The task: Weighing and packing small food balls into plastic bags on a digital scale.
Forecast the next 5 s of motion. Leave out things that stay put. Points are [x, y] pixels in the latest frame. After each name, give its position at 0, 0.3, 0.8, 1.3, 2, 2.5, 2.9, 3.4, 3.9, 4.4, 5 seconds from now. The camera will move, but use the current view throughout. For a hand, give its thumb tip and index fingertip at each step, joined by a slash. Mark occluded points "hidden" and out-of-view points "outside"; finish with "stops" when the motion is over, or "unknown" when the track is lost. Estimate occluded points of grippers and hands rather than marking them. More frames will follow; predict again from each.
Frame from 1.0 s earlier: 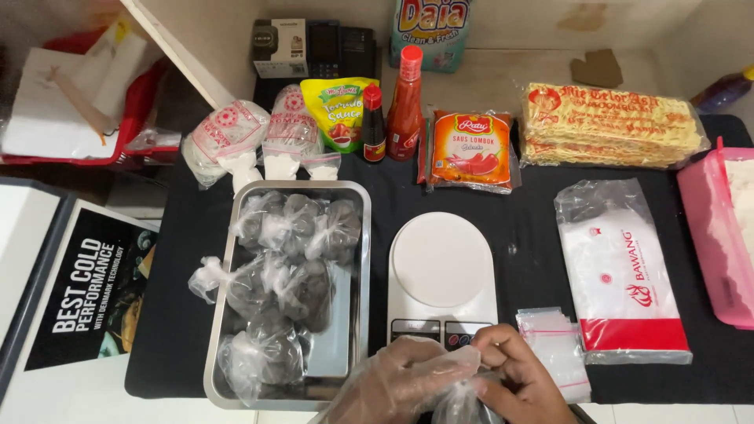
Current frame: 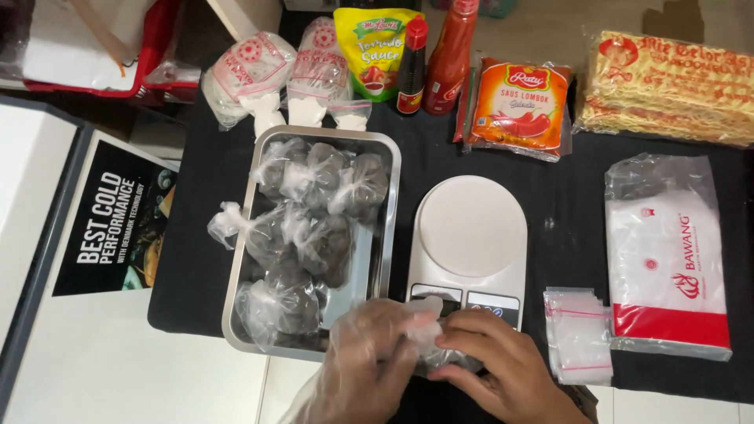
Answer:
knotted clear plastic bag of dark food balls: [441, 346] [413, 372] [364, 321] [368, 335] [350, 312] [346, 307] [345, 297] [297, 302] stops
left hand: [411, 336]/[428, 311] [409, 391]/[401, 329] [327, 354]/[323, 340] [343, 340]/[337, 347] [320, 308]/[315, 292] [325, 303]/[314, 288] [319, 307]/[316, 288] [222, 270]/[216, 247] [237, 252]/[248, 267] [233, 258]/[247, 268] [221, 262]/[236, 269]
right hand: [432, 374]/[438, 340] [412, 370]/[421, 351] [384, 334]/[371, 310] [364, 355]/[359, 317] [355, 325]/[338, 299] [354, 326]/[337, 294] [386, 325]/[376, 296] [405, 298]/[401, 258] [384, 308]/[395, 253] [381, 310]/[392, 254] [369, 309]/[381, 254]

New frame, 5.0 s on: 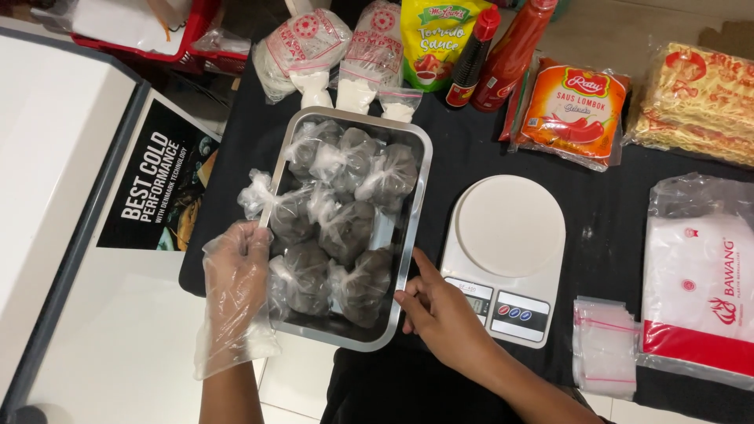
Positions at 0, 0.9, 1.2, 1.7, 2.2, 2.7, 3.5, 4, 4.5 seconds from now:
metal tray of bagged food balls: [338, 227] [309, 224] stops
white digital kitchen scale: [502, 259] [502, 259] [502, 259] [502, 259] [502, 259] [503, 257] [478, 241] stops
left hand: [260, 232]/[272, 241] [232, 227]/[245, 241] [229, 221]/[241, 234] [230, 221]/[234, 215] [411, 335]/[416, 325] [460, 291]/[445, 241] [463, 279]/[425, 228] [464, 287]/[424, 232] [457, 285]/[429, 233]
right hand: [399, 296]/[413, 244] [369, 289]/[383, 242] [365, 285]/[379, 237] [380, 294]/[389, 244] [570, 308]/[565, 285] [567, 301]/[568, 278] [531, 282]/[532, 258] stops

